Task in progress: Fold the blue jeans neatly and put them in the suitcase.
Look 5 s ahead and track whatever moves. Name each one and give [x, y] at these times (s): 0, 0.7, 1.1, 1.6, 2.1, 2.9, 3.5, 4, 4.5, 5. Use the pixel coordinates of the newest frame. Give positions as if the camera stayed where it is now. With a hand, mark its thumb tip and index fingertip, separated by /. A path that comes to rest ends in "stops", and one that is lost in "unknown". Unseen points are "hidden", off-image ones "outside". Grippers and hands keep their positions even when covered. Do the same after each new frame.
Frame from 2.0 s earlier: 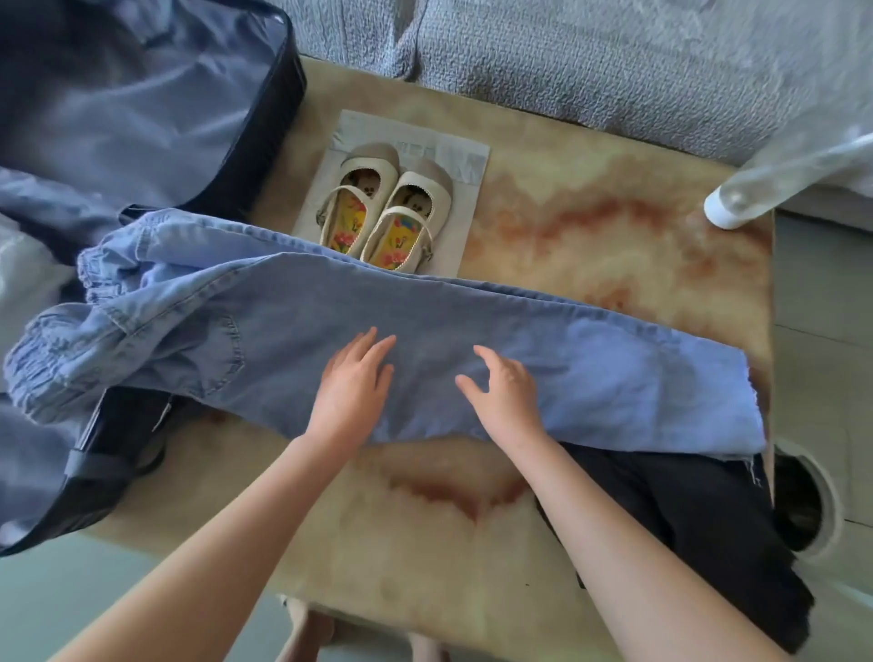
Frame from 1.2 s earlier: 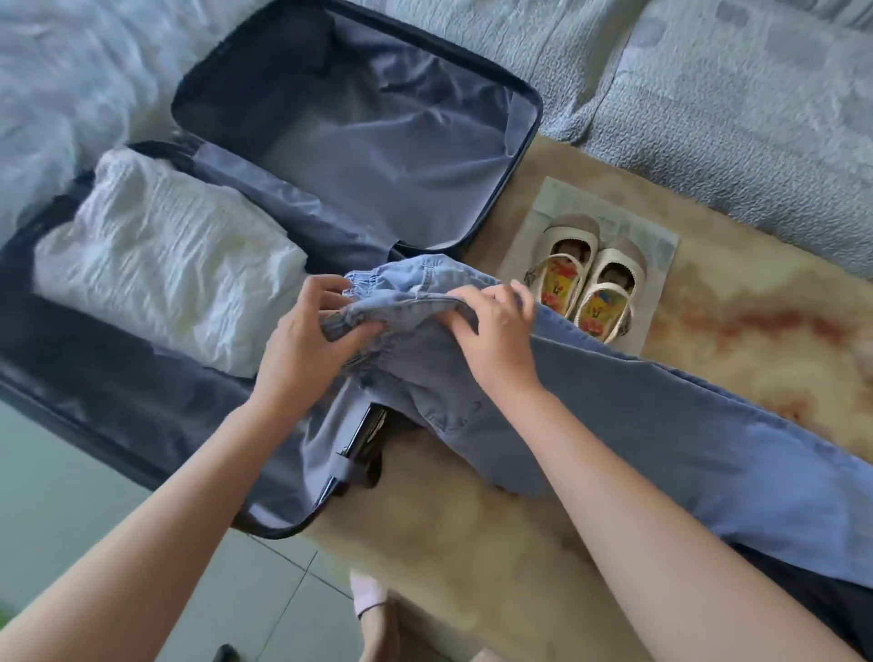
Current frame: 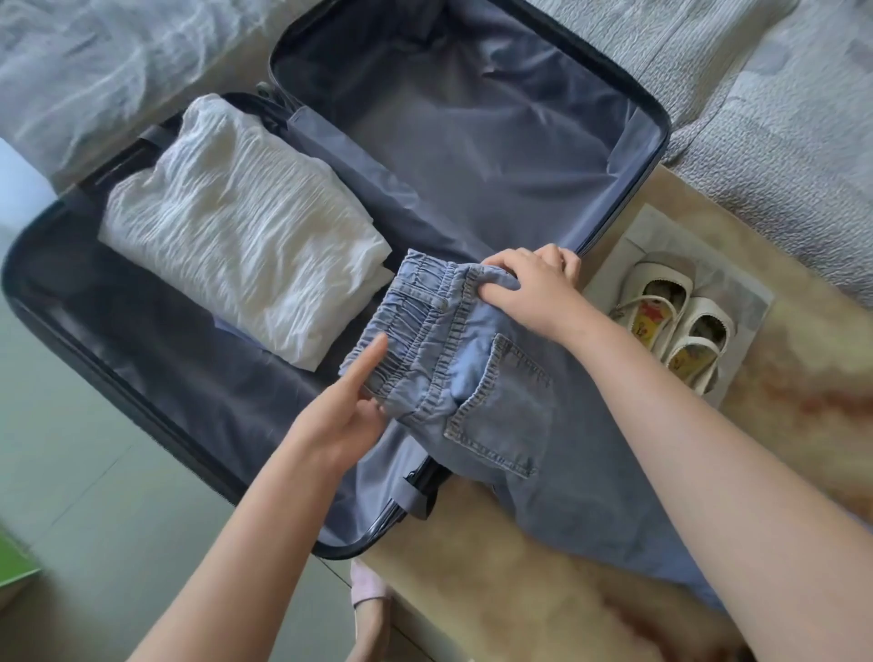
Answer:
blue jeans: [600, 471] [667, 500] [683, 525] [742, 530] [740, 531] [707, 516] [698, 521] [688, 523] [681, 521] [676, 521]
left hand: [394, 345]/[417, 339] [433, 312]/[437, 287] [667, 463]/[664, 369] [718, 573]/[719, 491] [717, 567]/[717, 511] [535, 531]/[546, 455] [477, 537]/[557, 505] [505, 557]/[543, 520] [585, 521]/[576, 441] [584, 438]/[555, 380]
right hand: [480, 272]/[477, 267] [543, 323]/[514, 321] [686, 321]/[623, 355] [737, 455]/[736, 446] [737, 483]/[779, 452] [715, 508]/[750, 493] [739, 513]/[719, 511] [696, 525]/[738, 517] [618, 548]/[703, 493] [626, 523]/[702, 474]

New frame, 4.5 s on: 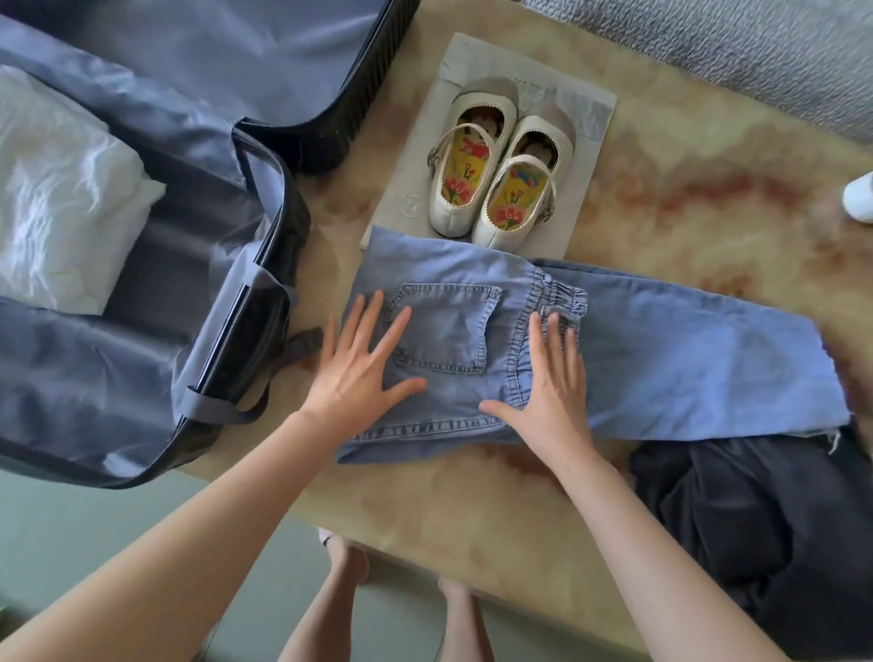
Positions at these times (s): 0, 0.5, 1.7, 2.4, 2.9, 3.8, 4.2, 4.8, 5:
blue jeans: [525, 348] [526, 351] [565, 350] [556, 360] [602, 367] [557, 349] [565, 356] [453, 337] [450, 342]
left hand: [424, 378]/[403, 303] [413, 297]/[372, 248] [560, 373]/[572, 324] [656, 377]/[652, 339] [692, 363]/[684, 356] [689, 309]/[680, 247] [602, 288]/[592, 217] [343, 308]/[342, 230] [333, 318]/[340, 239]
right hand: [477, 396]/[542, 313] [480, 370]/[538, 295] [715, 393]/[730, 369] [801, 400]/[834, 400] [821, 393]/[865, 431] [705, 379]/[720, 381] [613, 375]/[618, 367] [373, 393]/[368, 371] [365, 416]/[355, 376]

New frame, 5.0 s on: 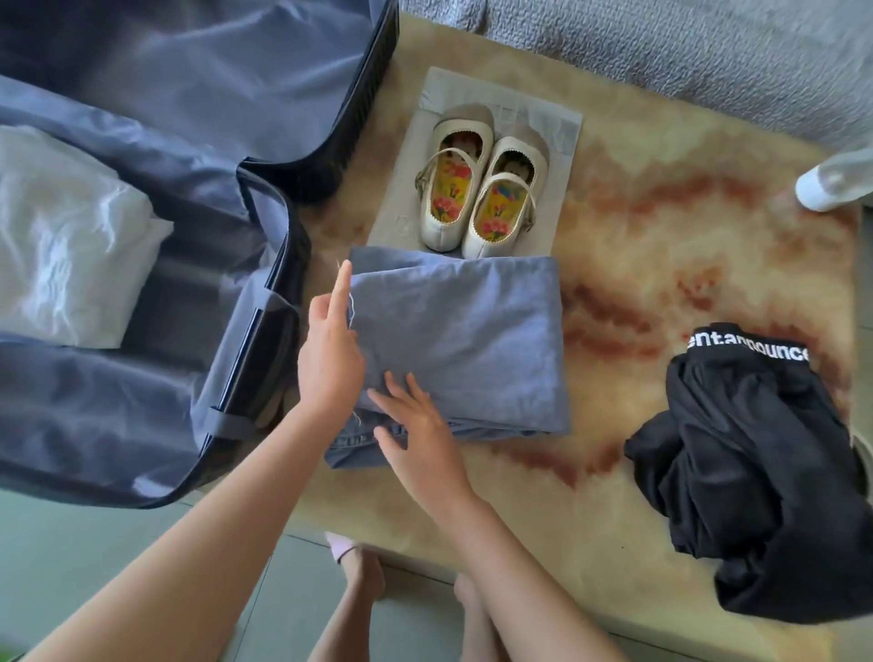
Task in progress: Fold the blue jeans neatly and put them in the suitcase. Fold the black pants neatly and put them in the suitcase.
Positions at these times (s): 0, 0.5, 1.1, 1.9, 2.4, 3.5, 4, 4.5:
blue jeans: [450, 348] [449, 342] [455, 354] [469, 347] [108, 240] [180, 287] stops
left hand: [341, 334]/[343, 260] [403, 371]/[403, 334] [377, 352]/[350, 299] [350, 286]/[368, 212] outside [111, 282]/[99, 209] [171, 213]/[156, 153] [479, 321]/[486, 286]
right hand: [377, 423]/[364, 386] [447, 385]/[447, 349] [537, 370]/[563, 321] [563, 393]/[597, 299] [183, 274]/[194, 157] [153, 350]/[218, 235] [183, 284]/[266, 189] [591, 403]/[658, 364]

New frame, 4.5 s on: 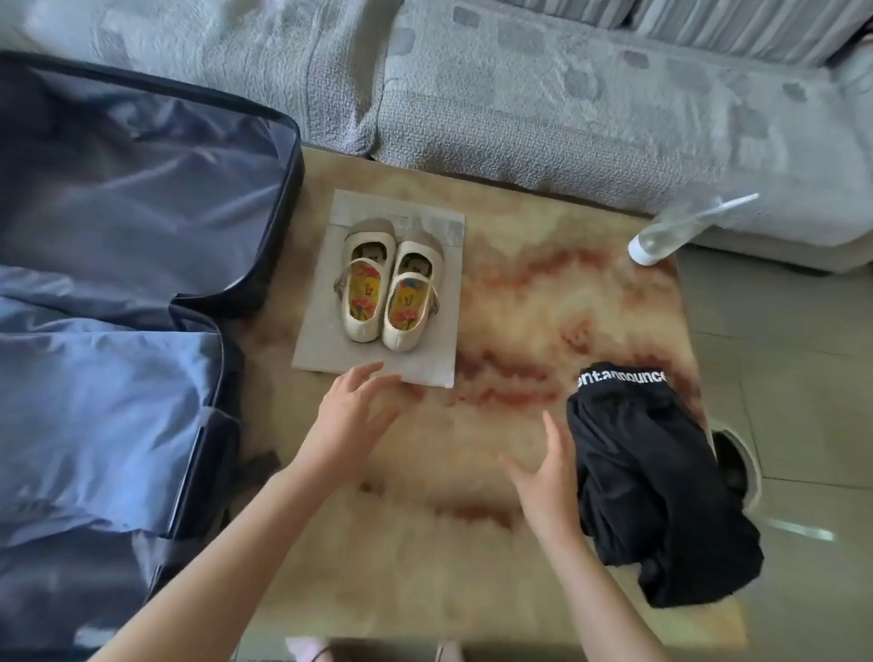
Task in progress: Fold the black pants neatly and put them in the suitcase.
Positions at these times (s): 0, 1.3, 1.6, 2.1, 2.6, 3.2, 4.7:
black pants with lettered waistband: [655, 485] [577, 493] [579, 500] [551, 503] [524, 508] [444, 481] [406, 467]
left hand: [398, 405]/[400, 374] [462, 460]/[461, 447] [365, 464]/[376, 474] [377, 417]/[386, 455] [375, 489]/[363, 482] [305, 511]/[301, 490] [489, 436]/[488, 390]
right hand: [502, 453]/[546, 410] [578, 447]/[600, 427] [495, 475]/[507, 444] [424, 544]/[411, 534] [469, 445]/[484, 415] [377, 355]/[372, 350] [591, 427]/[594, 433]

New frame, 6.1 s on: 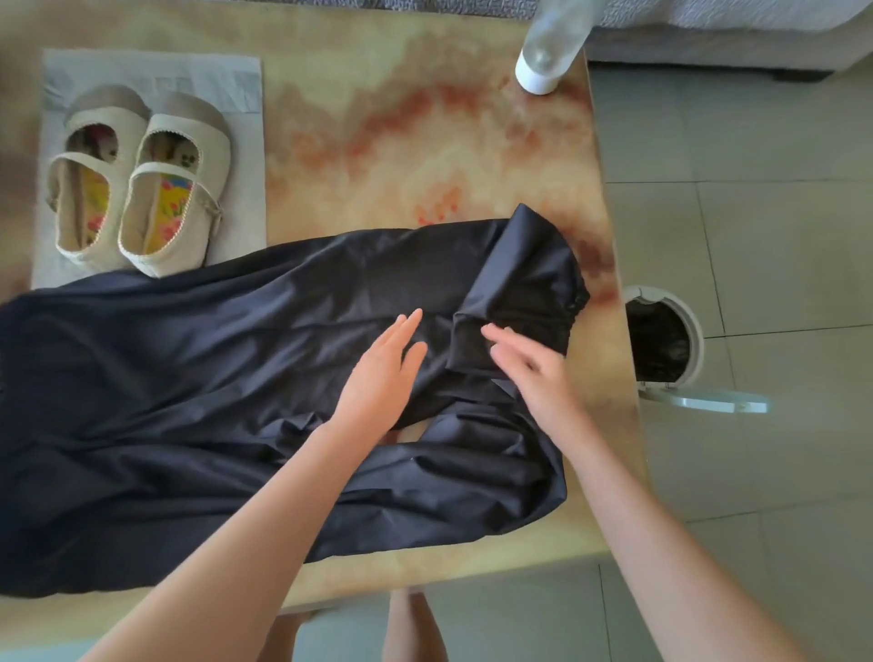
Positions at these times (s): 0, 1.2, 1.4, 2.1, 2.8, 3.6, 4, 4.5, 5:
black pants with lettered waistband: [300, 403] [335, 401] [335, 406] [277, 417] [276, 427] [369, 416] [368, 403] [387, 401] [393, 405]
left hand: [421, 339]/[421, 302] [443, 394]/[430, 376] [491, 436]/[476, 413] [465, 465]/[450, 435] [445, 433]/[468, 435] [486, 458]/[493, 426] [501, 448]/[498, 442] [518, 421]/[514, 418] [513, 461]/[533, 434]
right hand: [491, 350]/[481, 328] [574, 388]/[576, 392] [542, 446]/[539, 459] [393, 560]/[403, 504] [533, 478]/[528, 479] [650, 472]/[643, 499] [622, 428]/[625, 450] [665, 542]/[658, 525] [678, 497]/[695, 503]

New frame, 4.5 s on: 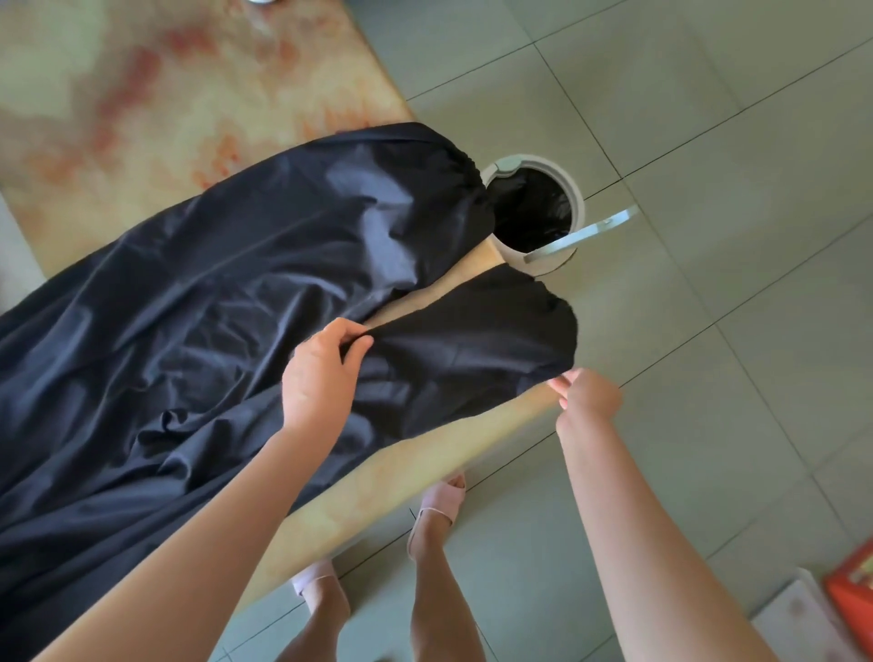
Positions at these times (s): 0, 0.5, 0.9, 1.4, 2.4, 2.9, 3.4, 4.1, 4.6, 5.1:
black pants with lettered waistband: [232, 375] [237, 376] [215, 392] [183, 421] [184, 430] [184, 421] [159, 429] [187, 407] [195, 402] [208, 401]
left hand: [365, 333]/[365, 332] [381, 373]/[383, 337] [309, 513]/[300, 485] [262, 531]/[260, 535] [213, 503]/[180, 450] [177, 456]/[180, 440] [132, 437]/[112, 438] [195, 415]/[190, 404] [170, 381]/[178, 381] [270, 412]/[265, 369]
right hand: [579, 381]/[569, 369] [574, 334]/[597, 334] [481, 396]/[488, 404] [486, 404]/[482, 407] [392, 437]/[427, 360] [390, 338]/[390, 326] [420, 351]/[416, 346] [396, 313]/[405, 305] [398, 304]/[401, 304] [515, 319]/[554, 306]

